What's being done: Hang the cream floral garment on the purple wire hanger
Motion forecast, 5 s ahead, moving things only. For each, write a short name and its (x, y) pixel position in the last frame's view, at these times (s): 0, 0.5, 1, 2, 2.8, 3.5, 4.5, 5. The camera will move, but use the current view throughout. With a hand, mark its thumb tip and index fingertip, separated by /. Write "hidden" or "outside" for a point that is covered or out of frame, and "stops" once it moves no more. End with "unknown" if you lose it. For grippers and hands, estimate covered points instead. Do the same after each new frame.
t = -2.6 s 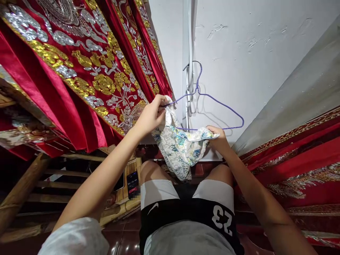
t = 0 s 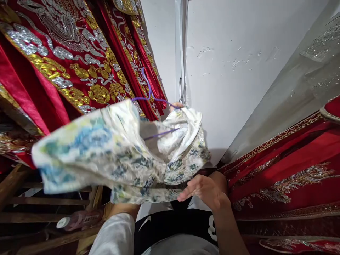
cream floral garment: (135, 154) (174, 152) (179, 149) (184, 140) (183, 144) (173, 140) (196, 174) (197, 175)
right hand: (218, 207)/(187, 186) (211, 181)/(194, 181) (192, 164)/(189, 175) (183, 166)/(183, 176) (186, 121)/(187, 131) (185, 143)/(187, 152) unknown

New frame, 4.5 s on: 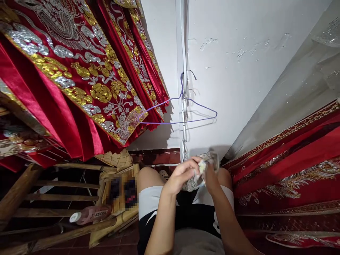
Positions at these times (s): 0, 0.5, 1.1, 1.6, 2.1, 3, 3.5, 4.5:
cream floral garment: (201, 170) (201, 171) (193, 164) (186, 150) (183, 150) (194, 146) (196, 145) (193, 137)
purple wire hanger: (182, 108) (182, 108) (182, 108) (182, 108) (194, 109) (187, 109) (183, 109) (166, 106)
left hand: (193, 169)/(195, 175) (181, 146)/(188, 144) (172, 163)/(162, 167) (160, 153)/(161, 159) (156, 128)/(159, 131) (154, 115)/(152, 115) (155, 117)/(158, 118) (161, 109)/(159, 119)

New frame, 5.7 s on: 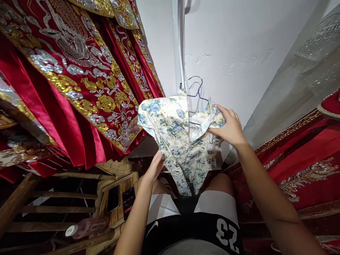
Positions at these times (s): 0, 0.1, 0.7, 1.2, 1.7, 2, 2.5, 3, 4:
cream floral garment: (182, 142) (179, 140) (180, 148) (181, 147) (187, 143) (189, 143) (187, 144) (187, 144) (188, 148)
purple wire hanger: (198, 106) (189, 106) (187, 116) stops
left hand: (160, 152)/(167, 148) (168, 156)/(168, 150) (184, 171)/(181, 162) (178, 170)/(172, 164) (187, 177)/(188, 175) (190, 176)/(190, 177) (190, 177)/(191, 179) (184, 135)/(185, 127) (151, 156)/(151, 148)
right hand: (207, 128)/(215, 106) (203, 127)/(210, 104) (192, 164)/(194, 168) (193, 168)/(199, 180) (186, 173)/(187, 185) (191, 160)/(192, 172) (197, 119)/(200, 129) (193, 124)/(193, 136) (192, 159)/(193, 169)

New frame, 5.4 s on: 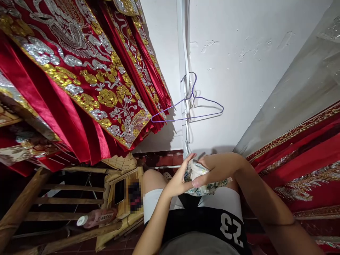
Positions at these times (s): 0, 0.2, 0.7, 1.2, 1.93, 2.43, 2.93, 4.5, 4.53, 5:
cream floral garment: (201, 177) (201, 177) (189, 156) (187, 152) (194, 150) (209, 145) (196, 144) (186, 149) (185, 149) (189, 146)
purple wire hanger: (190, 108) (190, 108) (190, 108) (200, 114) (196, 111) (194, 108) (191, 108) hidden hidden (190, 111)
left hand: (200, 183)/(195, 156) (202, 181)/(202, 165) (169, 164)/(160, 168) (159, 145)/(155, 151) (165, 115)/(170, 114) (169, 114)/(171, 116) (158, 117)/(159, 121) unknown

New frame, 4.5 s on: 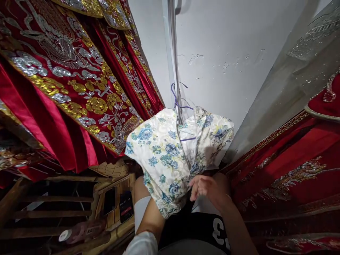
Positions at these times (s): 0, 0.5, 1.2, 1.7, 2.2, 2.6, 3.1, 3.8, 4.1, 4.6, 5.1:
cream floral garment: (175, 154) (179, 151) (180, 150) (181, 148) (179, 143) (175, 143) (177, 147) (180, 146) (178, 143) (185, 145) (180, 159)
right hand: (198, 179)/(190, 186) (192, 165)/(191, 179) (190, 169)/(192, 182) (182, 174)/(185, 182) (182, 174)/(183, 183) (181, 160)/(180, 169) (180, 123)/(178, 132) (180, 129)/(179, 138) (180, 139)/(184, 148) (184, 160)/(185, 168) (190, 164)/(194, 173)

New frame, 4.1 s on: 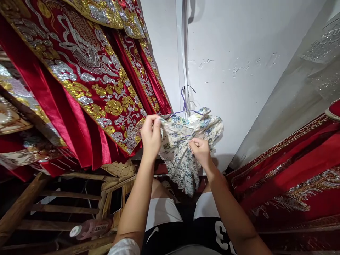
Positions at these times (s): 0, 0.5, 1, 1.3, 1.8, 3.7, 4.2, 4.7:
cream floral garment: (187, 145) (192, 147) (188, 161) (202, 165) (196, 180) (195, 146) (193, 145) (191, 145)
purple wire hanger: (185, 115) (185, 115) (185, 115) (185, 115) (185, 115) (187, 112) (180, 115) (171, 120)
left hand: (158, 120)/(160, 121) (156, 151)/(155, 144) (165, 160)/(167, 160) (197, 169)/(199, 174) (189, 167)/(197, 164) unknown
right hand: (189, 141)/(192, 150) (192, 162)/(193, 171) (198, 167)/(202, 176) (202, 159)/(192, 163) (190, 172)/(194, 171) (228, 110)/(222, 122) unknown

